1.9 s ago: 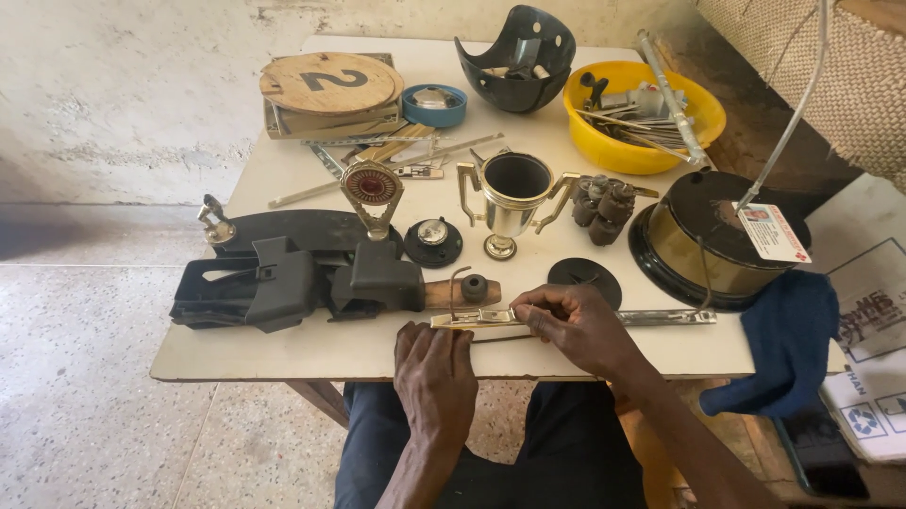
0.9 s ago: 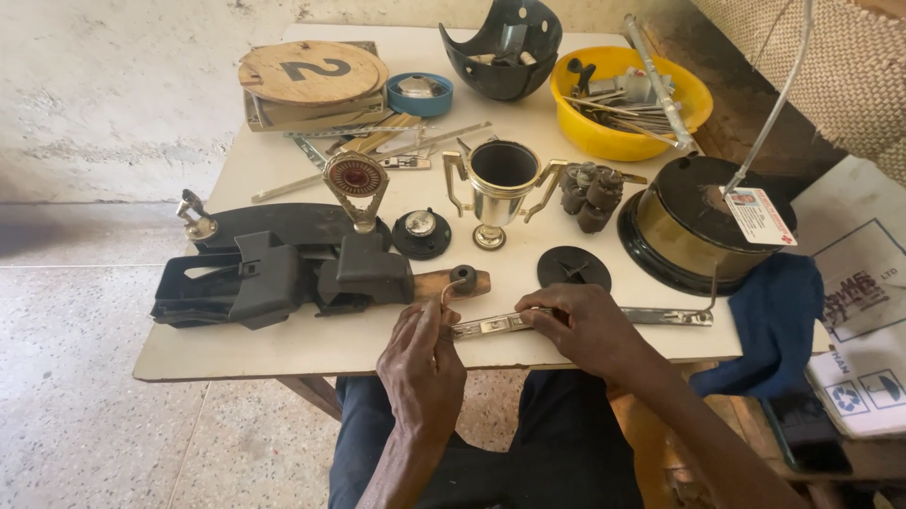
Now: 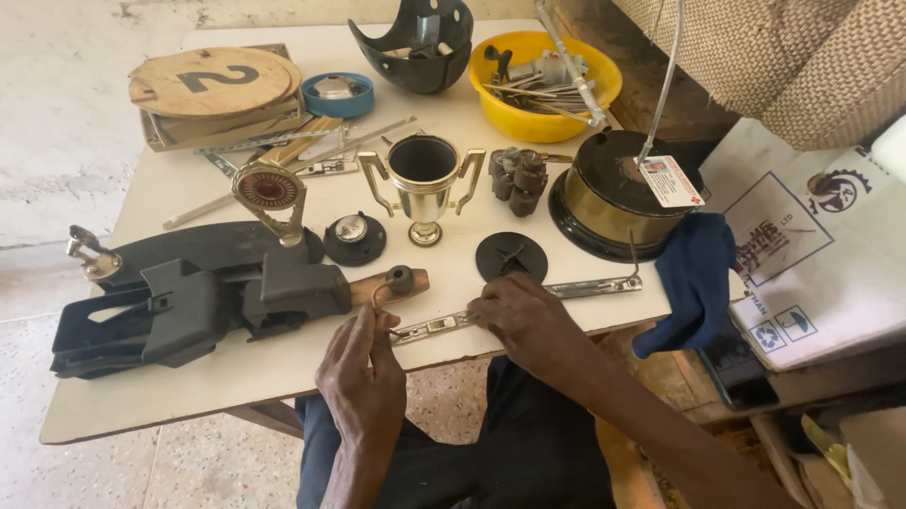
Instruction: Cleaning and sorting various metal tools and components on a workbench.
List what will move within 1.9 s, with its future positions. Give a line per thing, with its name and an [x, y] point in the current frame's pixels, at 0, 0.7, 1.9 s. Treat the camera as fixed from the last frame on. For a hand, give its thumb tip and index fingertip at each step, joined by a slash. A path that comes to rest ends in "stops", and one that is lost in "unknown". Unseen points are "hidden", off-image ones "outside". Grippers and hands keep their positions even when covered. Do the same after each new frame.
short silver metal latch strip: [436, 325] [448, 323] [458, 324]
black ribbed plastic disc: [511, 260] [506, 260] [479, 238]
left hand: [380, 319]/[378, 292] [390, 328]/[396, 312] [406, 330]/[399, 297]
right hand: [485, 321]/[473, 314] [507, 278]/[503, 245] [496, 323]/[493, 296]

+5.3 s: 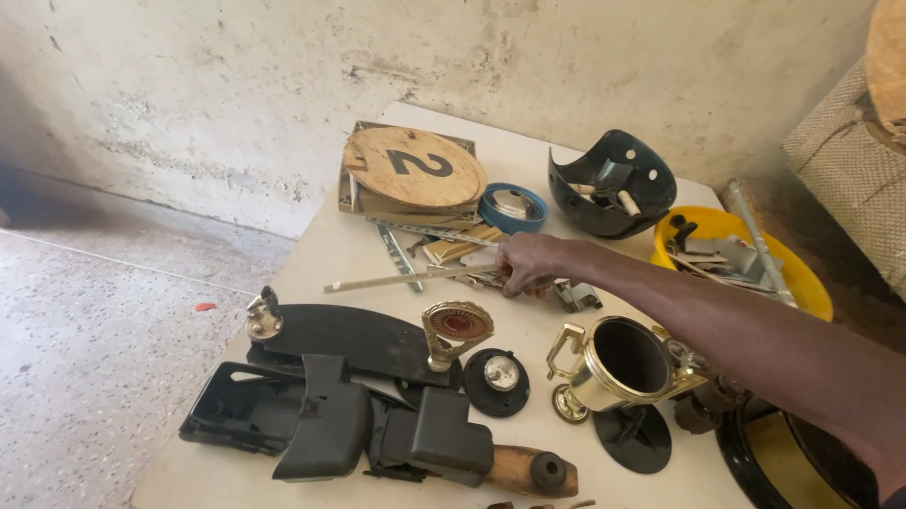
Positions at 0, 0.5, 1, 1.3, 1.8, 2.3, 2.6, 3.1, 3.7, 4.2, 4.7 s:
shiny slotted metal latch strip: [488, 271] [539, 237] [684, 436] outside outside outside outside outside outside outside outside
right hand: [512, 292]/[516, 291] [557, 229]/[566, 227] unknown

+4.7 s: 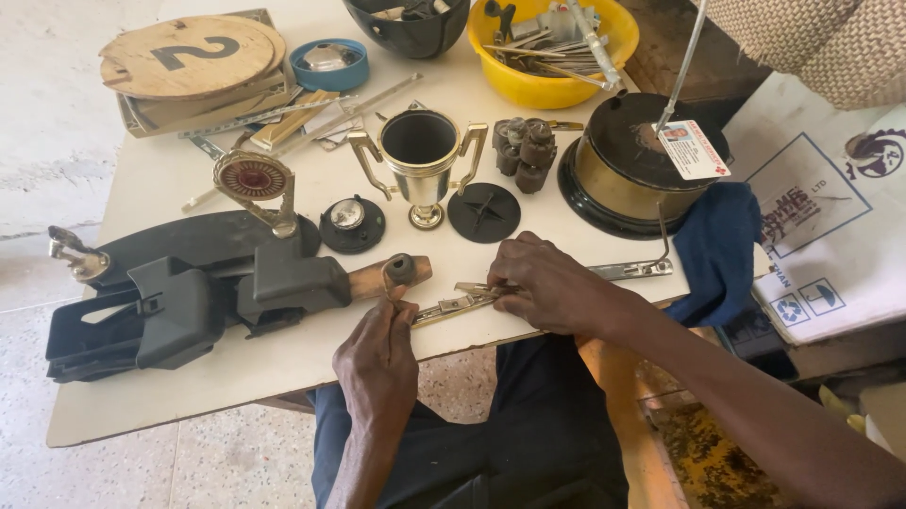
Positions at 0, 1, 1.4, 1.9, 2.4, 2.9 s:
right hand: [496, 307]/[496, 297] [493, 294]/[493, 295] [479, 309]/[474, 302] [484, 312]/[477, 300] [496, 307]/[479, 290] [495, 309]/[479, 289]

